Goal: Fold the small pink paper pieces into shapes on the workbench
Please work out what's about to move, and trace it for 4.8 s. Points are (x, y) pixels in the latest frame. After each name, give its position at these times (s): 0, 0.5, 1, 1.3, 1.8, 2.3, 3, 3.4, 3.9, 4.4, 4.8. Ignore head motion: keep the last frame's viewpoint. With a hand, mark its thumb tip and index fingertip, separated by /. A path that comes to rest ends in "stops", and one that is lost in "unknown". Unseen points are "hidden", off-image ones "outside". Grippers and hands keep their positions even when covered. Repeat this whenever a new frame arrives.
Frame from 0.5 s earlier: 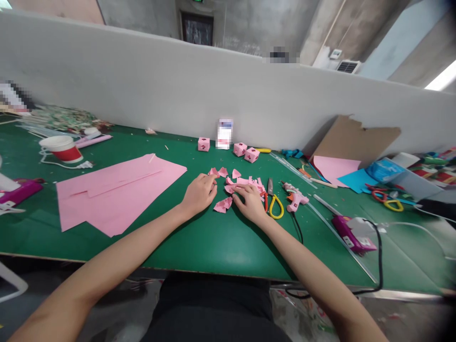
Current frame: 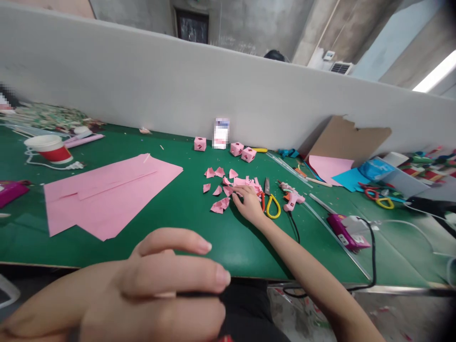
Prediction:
small pink paper piece: (228, 190) (228, 188) (227, 182) (225, 184) (225, 181) (227, 185) stops
right hand: (233, 194)/(228, 190) (236, 194)/(229, 187) (233, 184)/(228, 181) (232, 186)/(229, 185) (237, 182)/(237, 176) (231, 184)/(233, 184) (231, 183)/(232, 183) (229, 185)/(231, 185) stops

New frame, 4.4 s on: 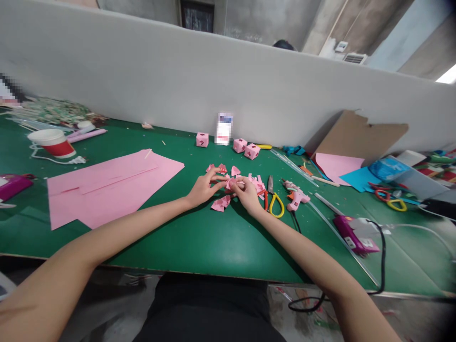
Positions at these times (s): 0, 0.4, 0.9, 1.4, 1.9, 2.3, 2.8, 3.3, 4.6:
left hand: (228, 183)/(225, 173) (226, 182)/(224, 173) (227, 186)/(225, 174) (225, 181)/(224, 174) (224, 184)/(222, 179) stops
right hand: (230, 182)/(234, 183) (228, 184)/(232, 184) (230, 184)/(233, 184) (228, 184)/(227, 183) (225, 188)/(225, 183) (226, 188)/(224, 183) (227, 187)/(225, 186) (226, 187)/(228, 193) (227, 186)/(228, 189)

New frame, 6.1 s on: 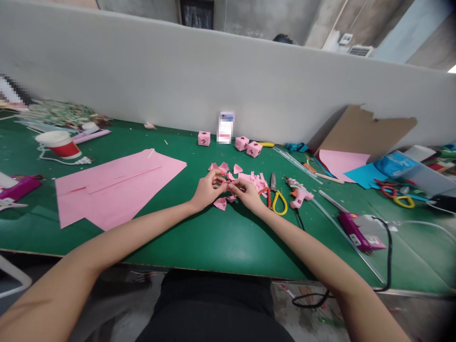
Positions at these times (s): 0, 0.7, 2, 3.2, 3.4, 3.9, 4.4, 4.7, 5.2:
left hand: (229, 184)/(224, 176) (227, 185)/(226, 177) (230, 185)/(225, 178) (229, 188)/(228, 181) (228, 189)/(229, 182) (231, 190)/(232, 184) (231, 187)/(230, 180) stops
right hand: (229, 186)/(229, 189) (231, 188)/(231, 189) (232, 185)/(232, 188) (230, 188)/(233, 191) (229, 189)/(233, 193) (231, 191)/(236, 196) stops

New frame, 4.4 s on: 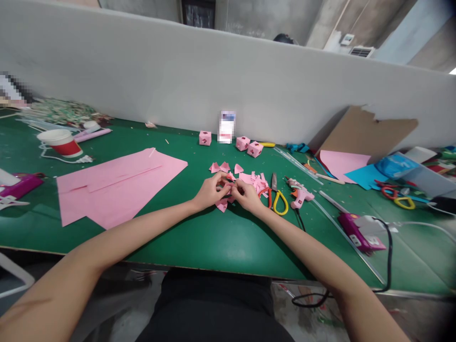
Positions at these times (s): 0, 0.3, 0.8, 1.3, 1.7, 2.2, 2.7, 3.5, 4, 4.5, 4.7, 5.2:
right hand: (232, 189)/(236, 194) (232, 188)/(236, 196) (233, 188)/(237, 196) (235, 188)/(239, 195) (235, 185)/(240, 193) (232, 188)/(233, 196) (230, 187)/(233, 198) (233, 184)/(232, 184) (234, 183)/(231, 185) (231, 186)/(233, 188) (230, 186)/(233, 190) (233, 188)/(238, 195)

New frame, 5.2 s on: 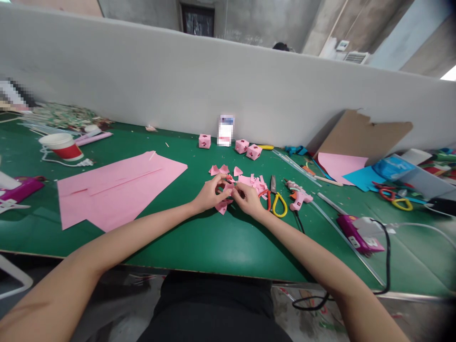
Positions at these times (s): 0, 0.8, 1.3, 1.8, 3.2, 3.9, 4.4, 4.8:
right hand: (232, 190)/(237, 197) (233, 193)/(239, 200) (232, 194)/(234, 202) (231, 194)/(234, 202) (233, 187)/(232, 187) (230, 188)/(230, 188) (231, 186)/(232, 189) (231, 187)/(235, 191)

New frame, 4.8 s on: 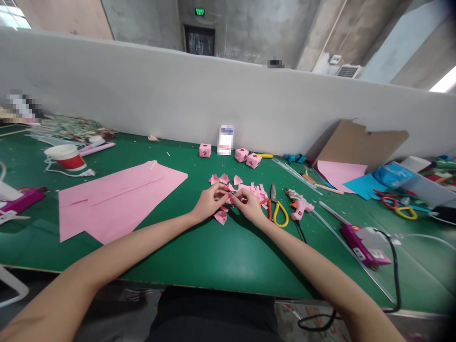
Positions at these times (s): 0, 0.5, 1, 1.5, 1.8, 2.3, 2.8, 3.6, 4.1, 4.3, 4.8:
small pink paper strip: hidden hidden hidden hidden hidden (242, 190) (231, 188) (228, 190) (226, 191) (226, 191) (227, 195)
left hand: (231, 196)/(228, 191) (231, 198)/(230, 191) (230, 198)/(228, 191) (229, 197)/(227, 189) (228, 196)/(228, 189) (216, 187)/(217, 177) (210, 187)/(216, 177) (224, 192)/(222, 185) (221, 188)/(223, 184) (224, 190)/(223, 184) (225, 195)/(223, 186)
right hand: (231, 197)/(235, 200) (232, 199)/(237, 206) (232, 201)/(237, 207) (230, 200)/(234, 206) (231, 199)/(235, 205) (239, 190)/(236, 188) (230, 188)/(231, 189) (232, 199)/(228, 194) (230, 201)/(225, 195) (229, 202)/(224, 194) (230, 202)/(230, 189)

